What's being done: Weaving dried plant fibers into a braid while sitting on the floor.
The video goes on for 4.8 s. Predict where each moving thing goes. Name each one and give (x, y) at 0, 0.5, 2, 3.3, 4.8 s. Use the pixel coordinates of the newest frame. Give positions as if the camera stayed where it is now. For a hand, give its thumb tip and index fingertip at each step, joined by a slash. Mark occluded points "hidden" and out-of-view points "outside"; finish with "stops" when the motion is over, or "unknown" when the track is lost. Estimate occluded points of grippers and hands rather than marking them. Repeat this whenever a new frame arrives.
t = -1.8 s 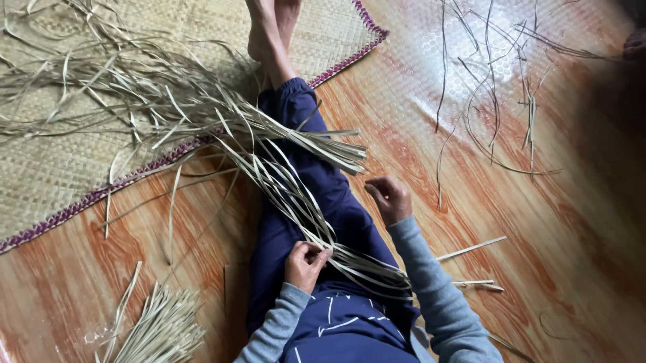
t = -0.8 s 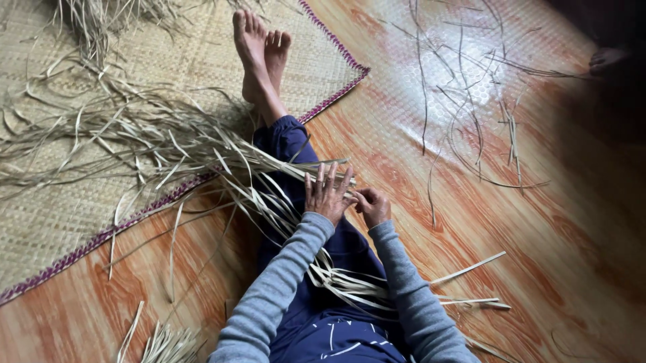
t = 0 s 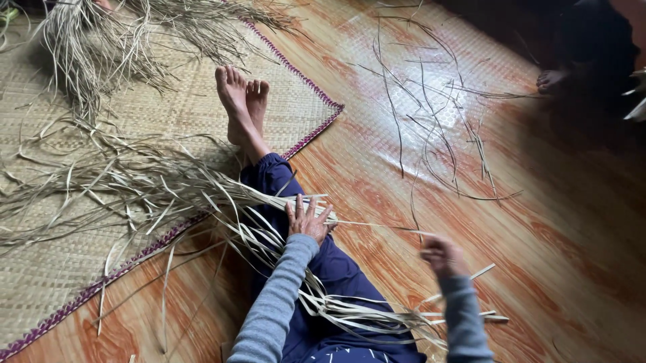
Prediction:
tied bundle of dried fibers: (275, 203) (274, 204) (253, 202) (260, 203) (268, 205)
left hand: (337, 223)/(330, 206) (356, 256)/(354, 208) (245, 194)/(244, 193) (259, 194)/(256, 193) (276, 204)/(273, 207)
right hand: (428, 238)/(430, 239) outside/(643, 305) (283, 213)/(279, 209) (274, 208)/(273, 204) (299, 212)/(304, 206)

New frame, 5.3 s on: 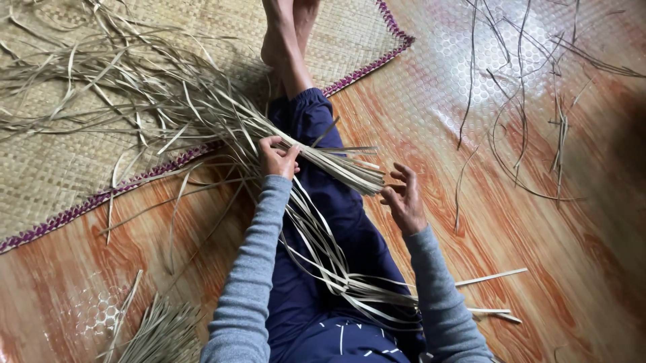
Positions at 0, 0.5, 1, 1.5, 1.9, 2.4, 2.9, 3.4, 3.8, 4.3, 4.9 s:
tied bundle of dried fibers: (298, 148) (295, 148) (294, 143) (298, 150) (305, 146) (306, 146) (310, 155) (306, 153) (305, 153) (309, 155) (310, 153)
single dried fiber strip: hidden hidden hidden hidden hidden hidden hidden hidden (408, 209) (590, 357) outside
left hand: (297, 146)/(280, 140) (286, 136)/(290, 157) (284, 127)/(284, 130) (291, 142)/(282, 147) (294, 139)/(281, 144) (319, 141)/(319, 130) (324, 160)/(323, 151) stops
right hand: (383, 187)/(397, 165) (357, 184)/(362, 164) (369, 181)/(359, 183) (402, 172)/(400, 166) (379, 173)/(381, 164) (384, 182)/(393, 170) (394, 180)/(397, 176) (383, 177)/(388, 178) (398, 181)/(402, 183) (589, 297)/(587, 299) (576, 296)/(583, 290)

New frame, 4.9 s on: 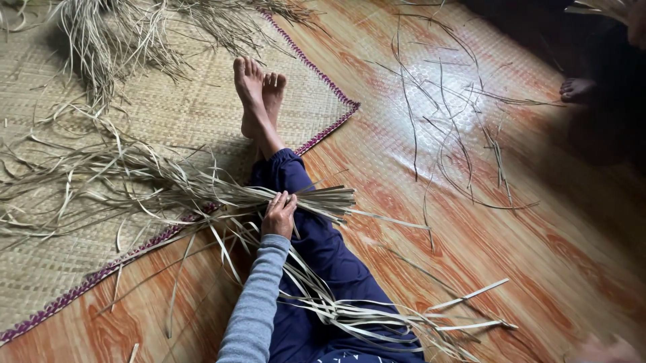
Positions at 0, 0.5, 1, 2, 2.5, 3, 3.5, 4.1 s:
long dried fiber strips: hidden hidden hidden hidden hidden hidden (389, 239) (497, 256)
right hand: (538, 282)/(542, 275) (351, 245)/(346, 238) (398, 229)/(397, 221) (362, 252)/(365, 237) (364, 266)/(367, 245) (350, 242)/(365, 222) (446, 258)/(445, 259) (572, 286)/(579, 277)

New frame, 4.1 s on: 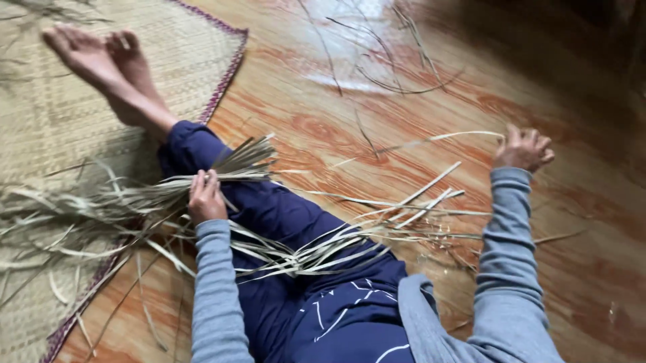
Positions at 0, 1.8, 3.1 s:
long dried fiber strips: (434, 139) hidden (343, 218)
left hand: (217, 183)/(214, 171) (225, 178)/(224, 157) (329, 226)/(335, 231)
right hand: (503, 140)/(506, 129) (582, 147)/(580, 148) (336, 231)/(310, 223)

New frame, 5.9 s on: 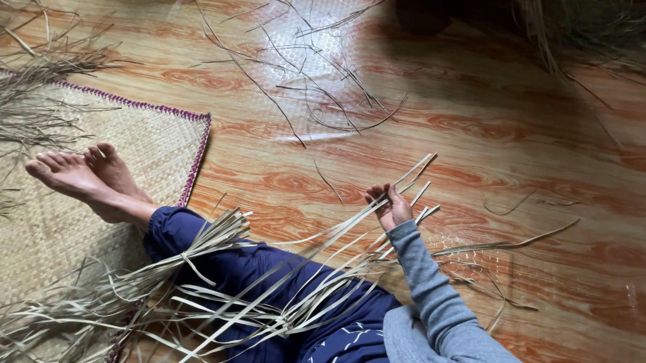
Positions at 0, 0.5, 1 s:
long dried fiber strips: (338, 230) (346, 225) (302, 268)
right hand: (391, 184)/(385, 183) (414, 174)/(407, 173) (345, 247)/(340, 233)

